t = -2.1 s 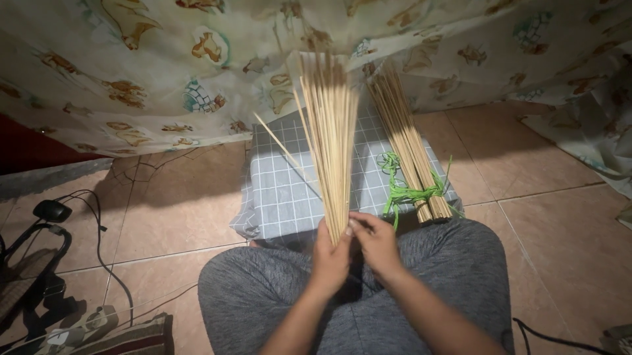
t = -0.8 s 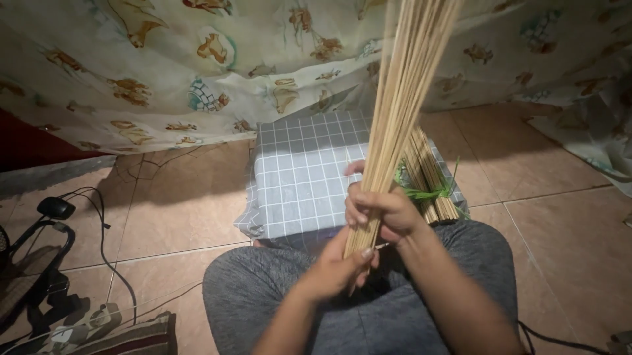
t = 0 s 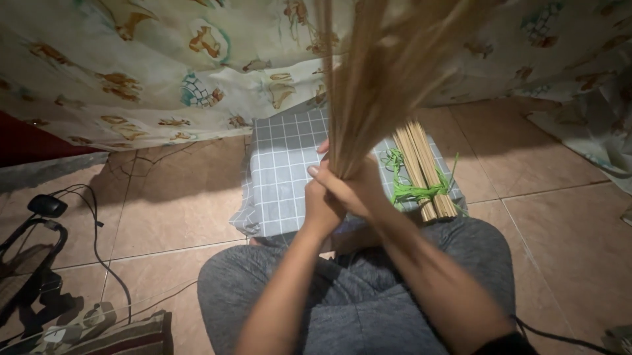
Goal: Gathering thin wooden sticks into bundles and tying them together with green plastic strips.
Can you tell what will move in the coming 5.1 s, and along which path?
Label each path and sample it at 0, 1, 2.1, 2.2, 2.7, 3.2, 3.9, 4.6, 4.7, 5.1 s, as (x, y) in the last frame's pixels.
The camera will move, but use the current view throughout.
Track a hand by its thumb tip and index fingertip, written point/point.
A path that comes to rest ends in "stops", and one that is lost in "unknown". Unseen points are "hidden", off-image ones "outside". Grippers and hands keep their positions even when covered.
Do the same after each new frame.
bundle of thin wooden sticks: (367, 104) (272, 107) (348, 113) (338, 118) (372, 108) (351, 108) (314, 119) (324, 116) (317, 116) (324, 105)
green plastic strip: (396, 166) (396, 166) (396, 166) (396, 166) (396, 166) (396, 166) (396, 166) (396, 166) (396, 166) (367, 192)
left hand: (348, 178)/(344, 161) (322, 179)/(322, 174) (350, 182)/(351, 181) (352, 181)/(352, 182) (353, 186)/(349, 189) (352, 178)/(347, 182) (334, 176)/(330, 171) (337, 176)/(335, 186) (333, 175)/(331, 184) (354, 191)/(348, 183)
right hand: (312, 174)/(319, 166) (352, 224)/(348, 216) (327, 191)/(336, 128) (301, 184)/(315, 135) (323, 172)/(333, 157) (328, 170)/(341, 149) (514, 250)/(508, 242) (409, 208)/(399, 199) (396, 202)/(388, 197) (384, 176)/(378, 169)

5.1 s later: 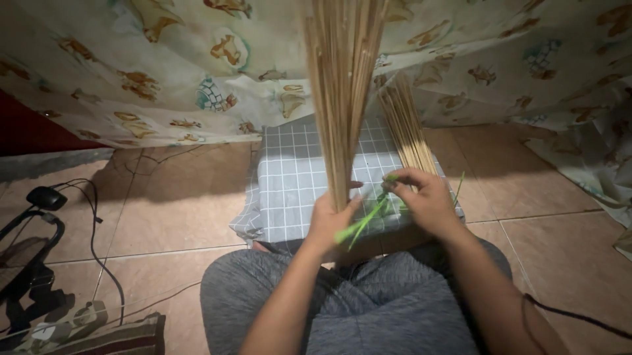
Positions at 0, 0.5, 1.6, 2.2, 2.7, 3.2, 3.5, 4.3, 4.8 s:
bundle of thin wooden sticks: (340, 118) (324, 125) (170, 161) (150, 164) (176, 115) (177, 116) (273, 116) (316, 122) (274, 136)
green plastic strip: (378, 205) (361, 189) (347, 188) (339, 194) (336, 202) (323, 201) (333, 204) (374, 179) (346, 191)
left hand: (363, 204)/(357, 196) (361, 204)/(353, 207) (262, 183)/(256, 171) (241, 180)/(236, 172) (266, 176)/(260, 168) (265, 179)/(261, 172) (317, 190)/(314, 181) (336, 182)/(331, 189) (335, 183)/(348, 210)
right hand: (393, 191)/(387, 183) (389, 175)/(397, 147) (517, 189)/(522, 177) (592, 205)/(591, 198) unknown

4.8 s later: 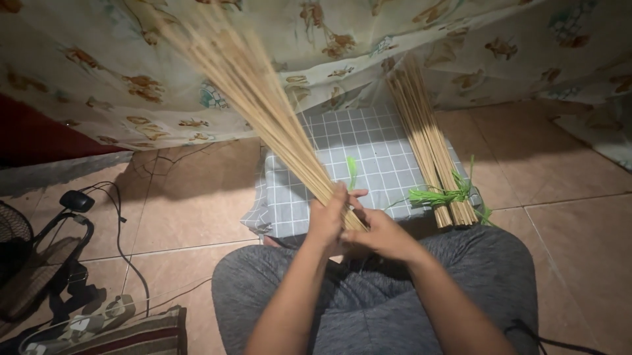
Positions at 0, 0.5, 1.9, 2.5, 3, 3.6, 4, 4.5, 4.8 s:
bundle of thin wooden sticks: (278, 133) (294, 138) (250, 190) (234, 204) (270, 247) (286, 240) (236, 230) (238, 234) (222, 221)
green plastic strip: (354, 185) (355, 185) (353, 188) (389, 147) (364, 183) (331, 169) (366, 167) (347, 189) (384, 243)
left hand: (342, 177)/(356, 204) (371, 193)/(379, 191) (364, 231)/(357, 204) (329, 203)/(327, 202) (374, 252)/(365, 244) (367, 246)/(355, 243) (331, 224)/(328, 221) (329, 208)/(325, 208) (341, 222)/(335, 220)
right hand: (343, 240)/(340, 225) (354, 249)/(344, 233) (369, 233)/(376, 235) (413, 199)/(408, 175) (388, 204)/(381, 188) (368, 232)/(363, 227) (398, 219)/(392, 220) (368, 254)/(372, 261) (420, 238)/(408, 231)

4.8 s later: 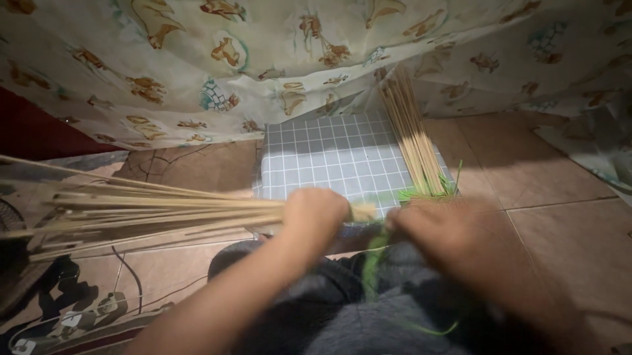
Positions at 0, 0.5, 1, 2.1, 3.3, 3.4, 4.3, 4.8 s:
bundle of thin wooden sticks: (217, 214) (234, 239) (235, 237) (212, 249) (273, 275) (255, 280) (297, 308) (336, 288)
green plastic strip: (371, 237) (362, 208) (385, 249) (353, 223) (381, 265) (359, 240) (326, 215) (367, 208)
left hand: (331, 219)/(326, 216) (337, 226)/(329, 223) (351, 238)/(343, 240) (327, 221)/(322, 223) (339, 264)/(333, 258) (324, 252)/(319, 246) (346, 226)/(340, 218) (360, 197)/(364, 205)
right hand: (404, 230)/(393, 222) (377, 246)/(358, 236) (396, 202)/(391, 199) (373, 284)/(379, 293) (368, 213)/(365, 208) (359, 237)/(355, 226) (381, 246)/(375, 254) (376, 204)/(373, 214)

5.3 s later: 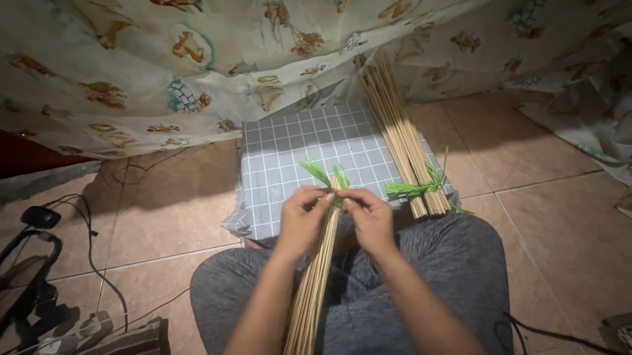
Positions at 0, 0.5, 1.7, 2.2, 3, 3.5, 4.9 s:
green plastic strip: (334, 192) (347, 191) (346, 199) (335, 193) (331, 199) (319, 203) (328, 203)
left hand: (331, 200)/(333, 194) (343, 199)/(342, 194) (335, 203)/(342, 199) (338, 198)/(339, 207) (326, 194)/(325, 205) (311, 191)/(312, 203) (320, 193)/(316, 200)
right hand: (342, 200)/(337, 190) (350, 200)/(353, 189) (347, 184)/(347, 178) (335, 209)/(342, 194) (344, 210)/(347, 225) (344, 207)/(342, 203) (331, 197)/(332, 199)

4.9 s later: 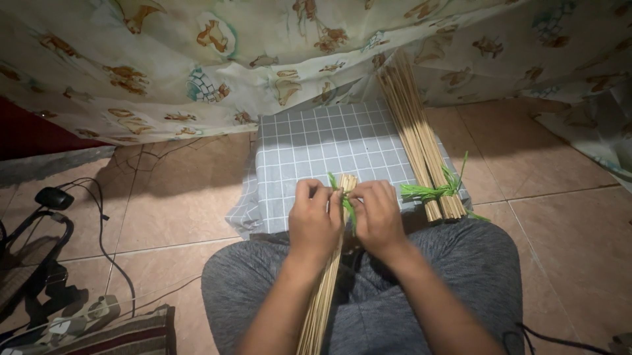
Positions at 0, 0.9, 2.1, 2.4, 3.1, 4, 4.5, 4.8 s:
left hand: (340, 190)/(335, 197) (340, 193)/(340, 196) (340, 191)/(347, 202) (341, 191)/(345, 202) (336, 190)/(343, 201) (331, 189)/(337, 195) (326, 188)/(333, 194) (324, 185)/(330, 195)
right hand: (349, 195)/(349, 197) (355, 198)/(345, 197) (350, 201)/(349, 201) (353, 195)/(352, 199) (343, 205)/(346, 196) (366, 215)/(369, 221) (356, 207)/(352, 205) (362, 217)/(358, 216)

